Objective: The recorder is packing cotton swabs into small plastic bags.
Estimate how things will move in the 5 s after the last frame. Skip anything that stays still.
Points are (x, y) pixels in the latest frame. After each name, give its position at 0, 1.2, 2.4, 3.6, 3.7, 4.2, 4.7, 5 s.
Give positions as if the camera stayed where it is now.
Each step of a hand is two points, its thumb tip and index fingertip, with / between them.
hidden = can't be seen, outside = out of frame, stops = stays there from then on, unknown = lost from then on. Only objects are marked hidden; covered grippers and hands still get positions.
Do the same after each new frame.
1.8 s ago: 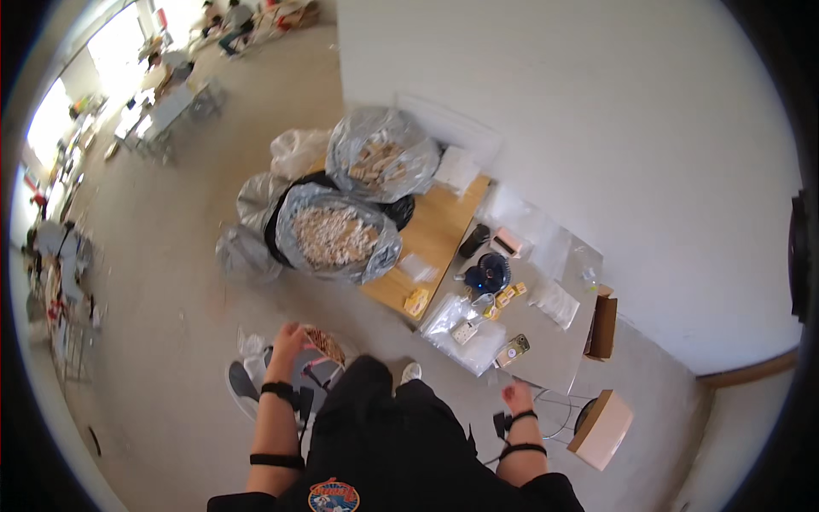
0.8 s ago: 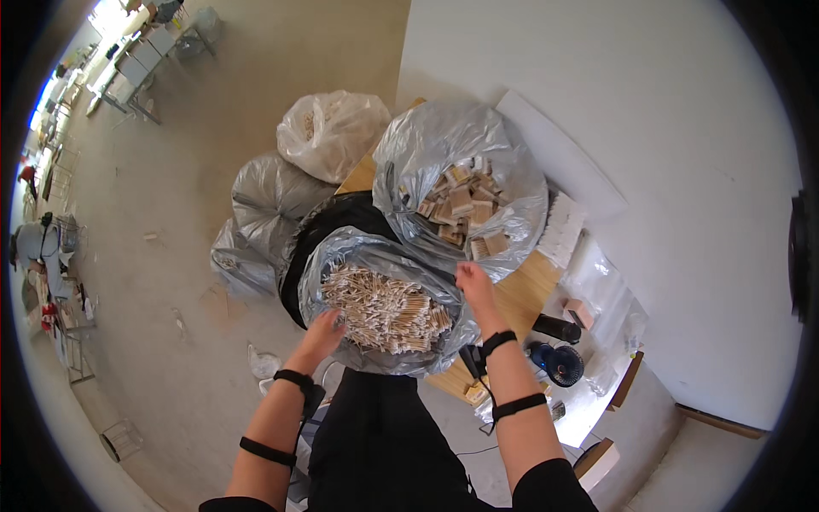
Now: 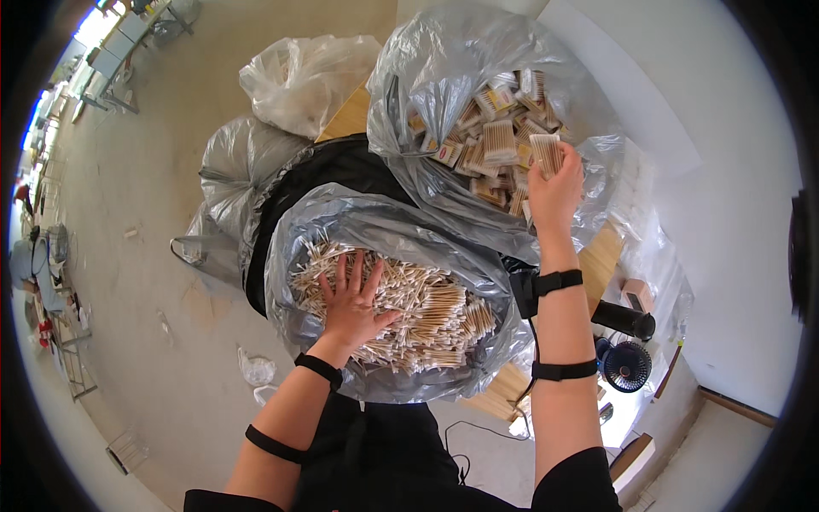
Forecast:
small clear plastic swab bag: (546, 154) (415, 307) (400, 348) (414, 317) (414, 320) (421, 308) (408, 303) (386, 297)
white-backed paper label: hidden hidden hidden hidden hidden (423, 325) (413, 319) (390, 310)
left hand: (396, 315)/(381, 261) (392, 335)/(392, 339) (378, 341)/(366, 341) (419, 336)/(414, 327) (415, 331)/(410, 324) (407, 317)/(402, 318) (388, 298)/(376, 301) (374, 291)/(363, 291)
right hand: (538, 164)/(561, 142) (415, 322)/(427, 313) (405, 367)/(424, 362) (435, 334)/(437, 329) (431, 328)/(432, 326) (458, 329)/(435, 325) (474, 315)/(466, 313) (469, 317)/(482, 310)

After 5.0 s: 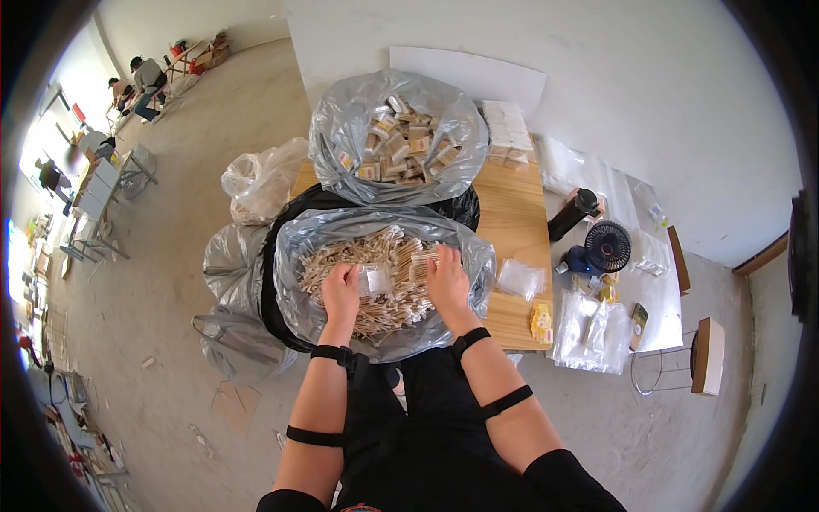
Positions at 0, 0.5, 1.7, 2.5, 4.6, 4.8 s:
small clear plastic swab bag: (372, 279) (369, 270) (516, 281) hidden hidden hidden
white-backed paper label: (376, 280) (410, 287) (535, 301) hidden hidden hidden
left hand: (358, 266)/(352, 274) (352, 259)/(346, 263) (486, 292)/(484, 280) (507, 300)/(517, 278) (515, 308)/(519, 280) (516, 308)/(524, 281)
right hand: (432, 254)/(441, 248) (410, 284)/(408, 276) (524, 301)/(539, 292) (519, 404)/(519, 402) (489, 382)/(491, 380) (505, 395)/(508, 392)

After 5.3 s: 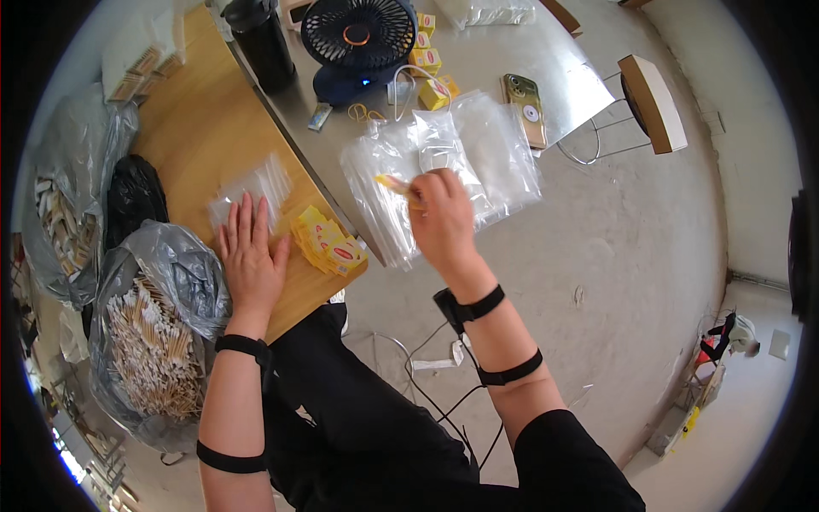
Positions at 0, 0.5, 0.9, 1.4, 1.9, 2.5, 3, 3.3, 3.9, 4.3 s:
small bunch of yellow labels: (394, 186) (396, 170) (404, 168) stops
left hand: (281, 236)/(262, 199) (281, 237)/(259, 199) (275, 227)/(258, 194) (278, 235)/(257, 198) (290, 254)/(258, 215) stops
right hand: (414, 201)/(415, 192) (421, 192)/(419, 178) (425, 298)/(427, 293) (376, 284)/(375, 276) (316, 250)/(313, 244) (324, 265)/(321, 260) (329, 288)/(326, 284) (338, 288)/(335, 284) (357, 291)/(353, 286) (358, 294)/(355, 290)

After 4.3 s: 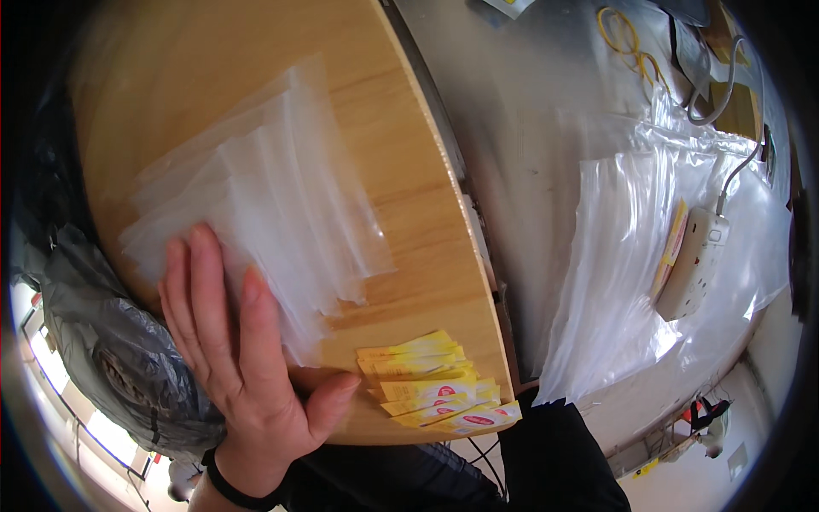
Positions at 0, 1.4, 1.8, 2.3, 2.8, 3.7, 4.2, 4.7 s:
bunch of yellow and white labels: hidden (508, 406) (370, 366) (310, 357) (310, 357) (310, 357) (310, 357) (330, 364)
left hand: (345, 377)/(244, 258) (349, 295)/(253, 231) (278, 360)/(209, 322) (344, 341)/(306, 316) (325, 366)/(277, 338) (271, 352)/(212, 330) (314, 374)/(268, 351) (336, 369)/(285, 341)
right hand: (426, 257)/(423, 250) (497, 400)/(502, 384) (365, 382)/(392, 364) (533, 375)/(540, 366) (485, 347)/(486, 339) (441, 406)/(449, 385) (355, 330)/(369, 319) (551, 378)/(558, 354)

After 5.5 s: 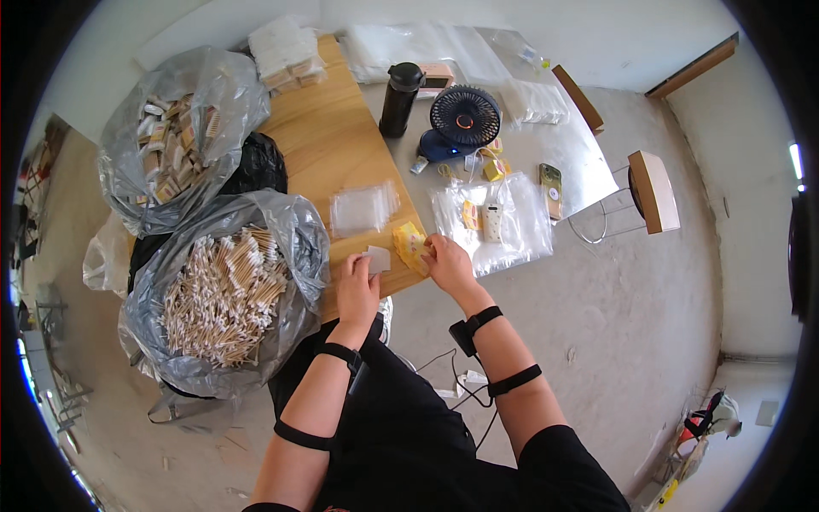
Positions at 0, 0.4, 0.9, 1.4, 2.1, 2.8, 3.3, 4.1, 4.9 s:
bunch of yellow and white labels: (375, 260) (378, 258) (362, 252) (368, 268) (376, 259) (396, 276) (394, 287) (400, 289) (430, 256)
left hand: (378, 276)/(371, 258) (381, 268)/(367, 253) (371, 253)/(359, 245) (369, 272)/(371, 264) (350, 257)/(345, 244) (386, 278)/(381, 264) (393, 299)/(391, 273) (397, 290)/(391, 276) (372, 261)/(362, 243)
right hand: (427, 256)/(431, 245) (444, 279)/(450, 267) (435, 288)/(439, 277) (379, 260)/(368, 260) (394, 256)/(394, 252) (415, 272)/(411, 263) (412, 287)/(415, 282) (409, 293)/(413, 287) (427, 259)/(440, 255)

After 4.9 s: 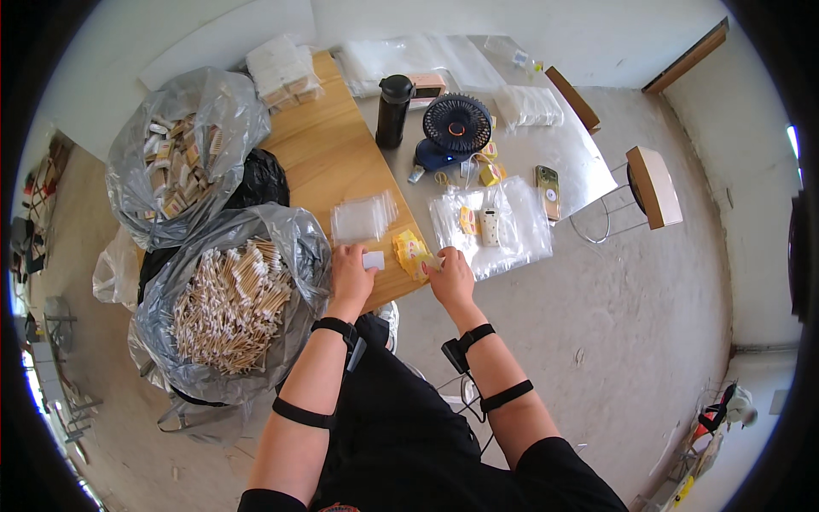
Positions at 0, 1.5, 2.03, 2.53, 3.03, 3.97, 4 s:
left hand: (374, 268)/(365, 252) (403, 290)/(412, 271) stops
right hand: (428, 265)/(440, 260) (429, 272)/(428, 268) (470, 241)/(477, 228) (463, 231)/(469, 221) (470, 227)/(475, 219) (473, 239)/(477, 223) (472, 240)/(477, 224)

